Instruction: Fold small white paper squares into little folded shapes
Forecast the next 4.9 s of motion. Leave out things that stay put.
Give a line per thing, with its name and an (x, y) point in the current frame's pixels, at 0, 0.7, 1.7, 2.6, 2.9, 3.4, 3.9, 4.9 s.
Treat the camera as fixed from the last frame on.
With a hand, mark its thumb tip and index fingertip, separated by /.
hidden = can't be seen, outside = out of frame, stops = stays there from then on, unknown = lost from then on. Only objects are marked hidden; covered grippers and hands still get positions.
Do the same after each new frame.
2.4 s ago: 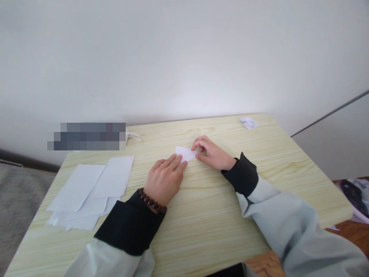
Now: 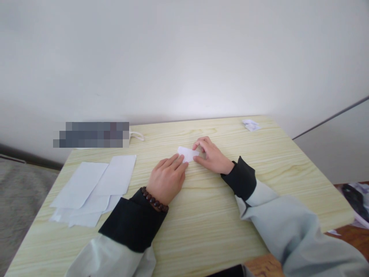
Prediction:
small folded white paper: (187, 154) (186, 154) (187, 161) (187, 163) (187, 162) stops
left hand: (183, 169)/(189, 166) (183, 169)/(188, 166) (183, 166)/(182, 156) (184, 165)/(184, 158) (185, 166)/(186, 161) stops
right hand: (195, 158)/(193, 151) (193, 159)/(193, 150) (189, 163)/(187, 152) (189, 163)/(186, 159) (190, 164)/(187, 163) (196, 165)/(191, 163) (191, 158)/(194, 152) (195, 155)/(196, 149)

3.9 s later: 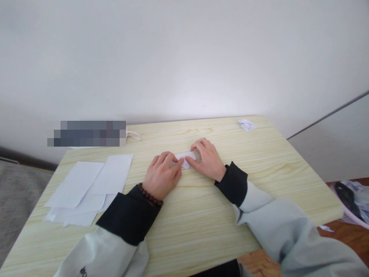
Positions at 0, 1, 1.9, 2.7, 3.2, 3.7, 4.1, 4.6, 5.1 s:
left hand: (179, 167)/(185, 161) (180, 167)/(185, 161) (176, 167)/(179, 165) (178, 164)/(175, 154) (176, 160)/(176, 159) (178, 161)/(176, 160) (177, 160)/(176, 158) (176, 160)/(176, 162) (176, 159)/(177, 164)
right hand: (188, 157)/(191, 152) (191, 154)/(192, 148) (189, 157)/(188, 147) (188, 157)/(188, 152) (189, 152)/(188, 153) (182, 160)/(188, 163) (183, 159)/(186, 168) (183, 160)/(184, 165) (184, 158)/(185, 163)

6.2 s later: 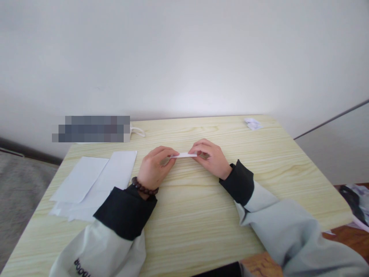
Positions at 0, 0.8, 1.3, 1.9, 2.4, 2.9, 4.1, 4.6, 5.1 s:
left hand: (174, 156)/(178, 156) (176, 157)/(178, 155) (176, 158)/(179, 155) (178, 159)/(178, 157) (177, 158)/(178, 157) (176, 158)/(179, 156) (176, 160)/(186, 160) stops

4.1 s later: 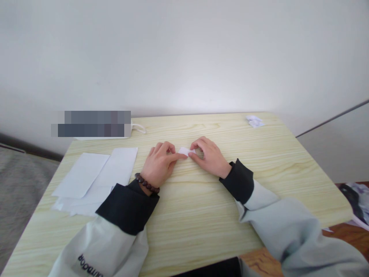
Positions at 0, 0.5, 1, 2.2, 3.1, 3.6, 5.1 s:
left hand: (177, 157)/(186, 157) (177, 157)/(186, 157) (177, 158)/(186, 158) (178, 158)/(186, 158) (171, 159)/(178, 160) (165, 160)/(174, 162) (177, 155)/(178, 153)
right hand: (190, 153)/(191, 151) (192, 154)/(191, 149) (200, 153)/(191, 148) (189, 153)/(191, 150) stops

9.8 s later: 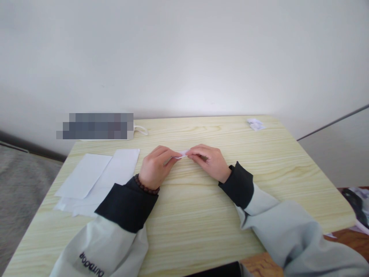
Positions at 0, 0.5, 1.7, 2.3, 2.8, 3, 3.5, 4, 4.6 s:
small folded white paper: (183, 155) (183, 154) (176, 157) (174, 160) (178, 165) (178, 165) (175, 164) stops
left hand: (179, 157)/(180, 157) (181, 157)/(180, 154) (184, 158)/(183, 159) (182, 159)/(181, 162) (185, 165)/(185, 167) (185, 165)/(186, 166) (184, 163)/(185, 166) (182, 161)/(182, 163) (182, 160)/(182, 162)
right hand: (190, 156)/(185, 157) (190, 154)/(188, 156) (190, 162)/(186, 161) (190, 166)/(187, 164) (190, 167)/(189, 166) (190, 166)/(190, 167) (190, 167)/(190, 167) (191, 167)/(192, 164) (193, 165)/(189, 165)

